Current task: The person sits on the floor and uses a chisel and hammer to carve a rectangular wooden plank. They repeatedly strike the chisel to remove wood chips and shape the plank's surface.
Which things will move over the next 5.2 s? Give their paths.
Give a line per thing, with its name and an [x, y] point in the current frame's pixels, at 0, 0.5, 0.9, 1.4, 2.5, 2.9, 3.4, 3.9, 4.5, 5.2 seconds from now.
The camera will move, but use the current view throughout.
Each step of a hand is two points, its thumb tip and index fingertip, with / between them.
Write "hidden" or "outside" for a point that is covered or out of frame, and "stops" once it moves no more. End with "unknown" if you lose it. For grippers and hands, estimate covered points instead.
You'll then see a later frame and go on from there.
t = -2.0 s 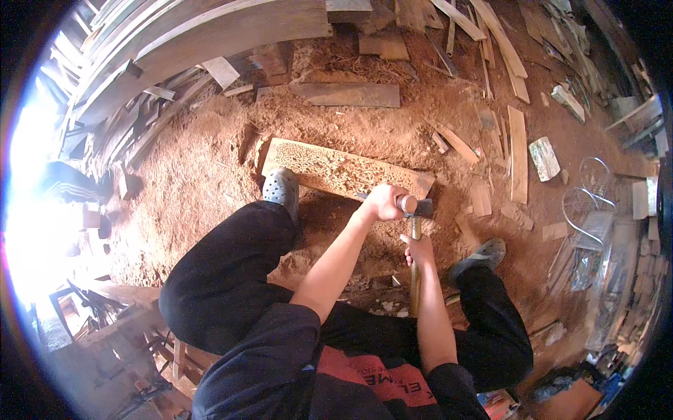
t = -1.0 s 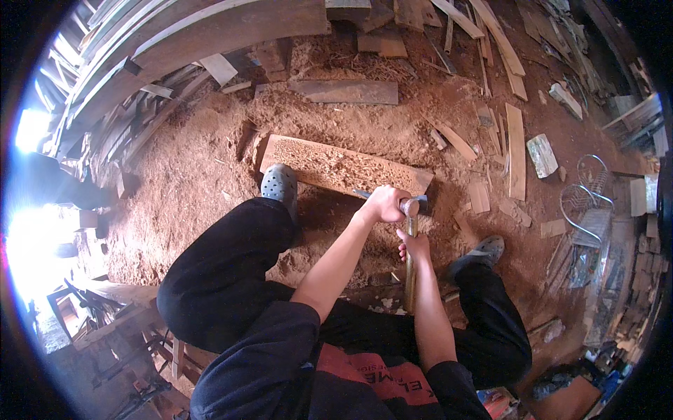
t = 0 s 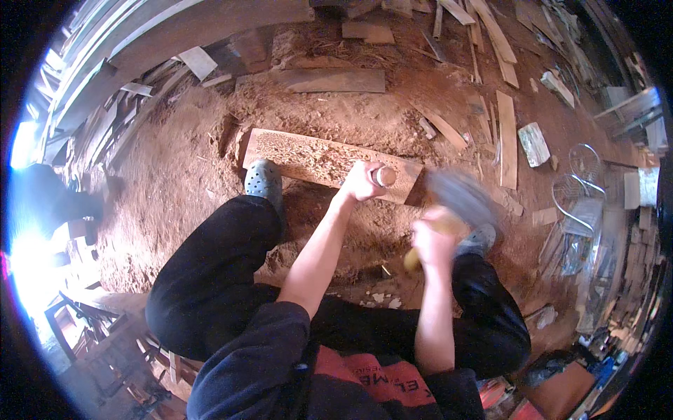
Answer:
wooden-handled chisel: [368, 177] [370, 183] [352, 172] [373, 193] [355, 176] [363, 193] [364, 191] [359, 178] stops
hammer with steel head and yellow wooden handle: [446, 222] [452, 229] [418, 221] [404, 227] [403, 228] [403, 227] [403, 227] [404, 227] [516, 240] [479, 221]
left hand: [382, 191]/[384, 176] [384, 195]/[385, 182] [363, 179]/[363, 174] [390, 202]/[392, 187] [375, 182]/[373, 169] [381, 204]/[386, 195] [381, 202]/[387, 192] [382, 188]/[380, 174] [382, 188]/[377, 171] [376, 189]/[376, 176]
right hand: [421, 219]/[421, 221] [428, 221]/[430, 222] [408, 232]/[410, 236] [394, 240]/[393, 246] [391, 238]/[393, 243] [391, 238]/[393, 243] [392, 238]/[392, 243] [391, 239]/[394, 242] [486, 235]/[501, 237] [449, 220]/[458, 216]

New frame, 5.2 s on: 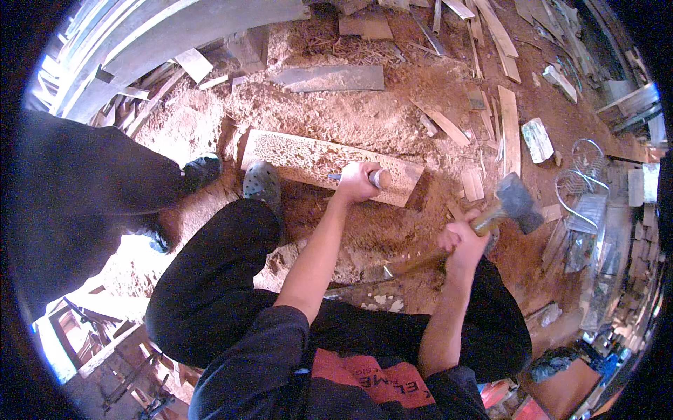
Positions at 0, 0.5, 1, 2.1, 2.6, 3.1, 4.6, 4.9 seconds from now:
hammer with steel head and yellow wooden handle: [485, 224] [416, 224] [407, 228] [389, 225] [410, 210] [409, 214] [403, 222] [403, 222]
left hand: [379, 188]/[380, 175] [389, 186]/[388, 172] [385, 190]/[379, 176] [395, 188]/[385, 180] [388, 190]/[386, 179] [383, 186]/[383, 181] [386, 184]/[380, 180] [373, 177]/[368, 176]
right hand: [454, 222]/[463, 218] [409, 233]/[407, 239] [397, 234]/[396, 237] [379, 222]/[377, 226] [397, 219]/[399, 221] [395, 222]/[402, 227] [389, 233]/[392, 236] [389, 232]/[392, 235]

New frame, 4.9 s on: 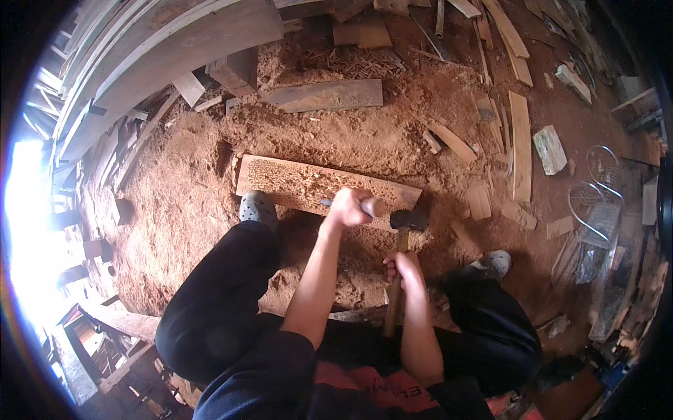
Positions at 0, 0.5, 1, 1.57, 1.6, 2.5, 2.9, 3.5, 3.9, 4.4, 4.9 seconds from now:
wooden-handled chisel: [350, 206] [360, 188] [383, 193] [384, 195] [384, 195] [376, 185] [388, 194] [382, 188] stops
hammer with steel head and yellow wooden handle: [402, 247] [402, 247] [549, 298] [506, 280] [483, 268] [406, 244] [405, 245] [406, 247] [420, 242] [446, 245] [455, 250]
left hand: [368, 206]/[363, 203] [375, 194]/[371, 188] [396, 202]/[394, 192] [400, 202]/[396, 193] [401, 202]/[397, 192] [389, 192]/[389, 187] [407, 200]/[406, 192] [401, 199]/[402, 187] [403, 198]/[405, 184] [405, 196]/[407, 182] [405, 193]/[407, 186]
right hand: [387, 257]/[390, 260] [387, 254]/[392, 256] [516, 264]/[530, 276] [472, 251]/[483, 261] [449, 248]/[457, 255] [399, 258]/[405, 255] [400, 257]/[405, 256] [396, 259]/[402, 260] [403, 252]/[409, 250] [435, 242]/[439, 245] [431, 245]/[436, 246]

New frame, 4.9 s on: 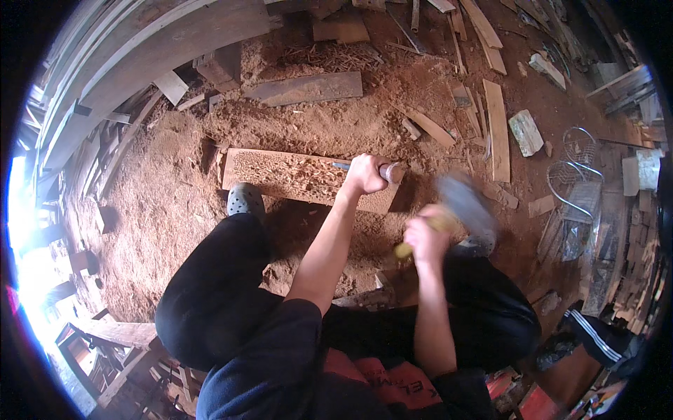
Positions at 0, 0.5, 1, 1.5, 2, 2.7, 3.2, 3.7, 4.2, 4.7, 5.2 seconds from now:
wooden-handled chisel: [368, 170] [308, 148] [359, 159] [368, 167] [364, 164] [361, 163] [333, 152] [366, 161] [372, 168] [378, 170] [317, 149]
hammer with steel head and yellow wooden handle: [444, 225] [395, 221] [385, 228] [455, 214] [425, 202] [403, 215] [388, 227] [420, 213] [422, 204] [415, 218] [391, 228]
left hand: [391, 176]/[391, 170] [324, 146]/[322, 142] [374, 165]/[374, 157] [391, 175]/[387, 167] [384, 170]/[379, 163] [374, 169]/[375, 157] [348, 152]/[348, 148] [385, 169]/[381, 161] [393, 177]/[392, 169] [396, 178]/[394, 172] [329, 156]/[327, 145]
right hand: [420, 221]/[425, 222] [390, 234]/[393, 238] [377, 241]/[381, 244] [436, 227]/[443, 226] [404, 216]/[410, 217] [393, 228]/[395, 231] [381, 240]/[384, 245] [407, 229]/[413, 227] [405, 220]/[411, 220] [398, 226]/[404, 225] [382, 241]/[385, 246]

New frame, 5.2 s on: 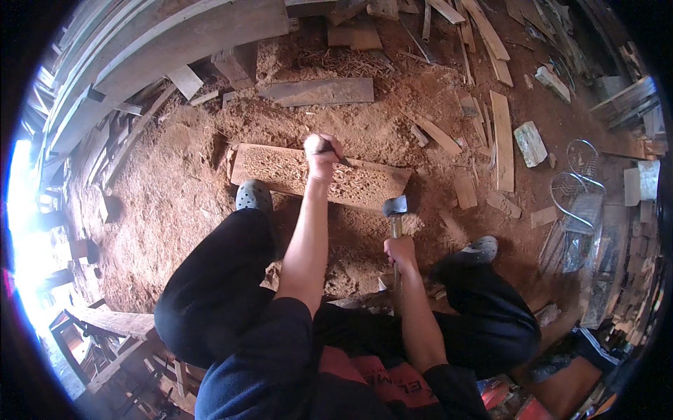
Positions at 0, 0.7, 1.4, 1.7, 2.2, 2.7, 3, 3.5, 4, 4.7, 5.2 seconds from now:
wooden-handled chisel: [328, 150] [386, 199] [388, 198] [384, 200] [374, 195] [360, 179] [380, 195] [379, 197] [375, 197] [316, 173] [378, 183]
hammer with steel head and yellow wooden handle: [396, 232] [397, 234] [444, 238] [499, 253] [436, 232] [397, 238] [400, 236] [524, 285] [502, 263] [403, 239] [401, 239]
left hand: [340, 158]/[339, 147] [406, 211]/[401, 201] [409, 210]/[404, 200] [401, 211]/[402, 201] [385, 203]/[385, 191] [375, 184]/[375, 177] [398, 208]/[395, 197] [399, 206]/[398, 198] [394, 206]/[392, 198] [330, 181]/[329, 170] [394, 192]/[393, 183]
right hand: [387, 245]/[390, 249] [388, 245]/[392, 248] [435, 245]/[442, 244] [463, 253]/[473, 255] [413, 244]/[420, 245] [388, 249]/[391, 254] [390, 248]/[395, 251] [497, 256]/[504, 262] [461, 248]/[471, 252] [394, 251]/[397, 254] [389, 251]/[395, 253]

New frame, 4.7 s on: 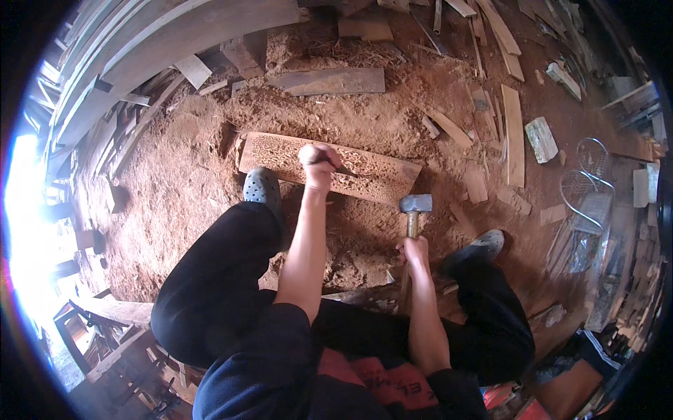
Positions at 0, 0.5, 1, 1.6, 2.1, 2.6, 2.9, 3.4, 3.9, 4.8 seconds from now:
wooden-handled chisel: [327, 161] [390, 173] [378, 176] [380, 174] [364, 169] [376, 174] [360, 165] [354, 162] [365, 167] [332, 128]
hammer with steel head and yellow wooden handle: [412, 231] [411, 231] [544, 260] [455, 233] [404, 228] stops
left hand: [342, 169]/[340, 158] [406, 183]/[405, 173] [396, 184]/[396, 175] [399, 180]/[395, 174] [376, 176]/[377, 169] [390, 179]/[389, 171] [379, 174]/[378, 165] [373, 170]/[373, 163] [380, 174]/[381, 166] [357, 133]/[346, 130]
right hand: [403, 243]/[406, 246] [398, 243]/[404, 246] [510, 234]/[517, 241] [437, 222]/[441, 226] [398, 242]/[399, 245] stops

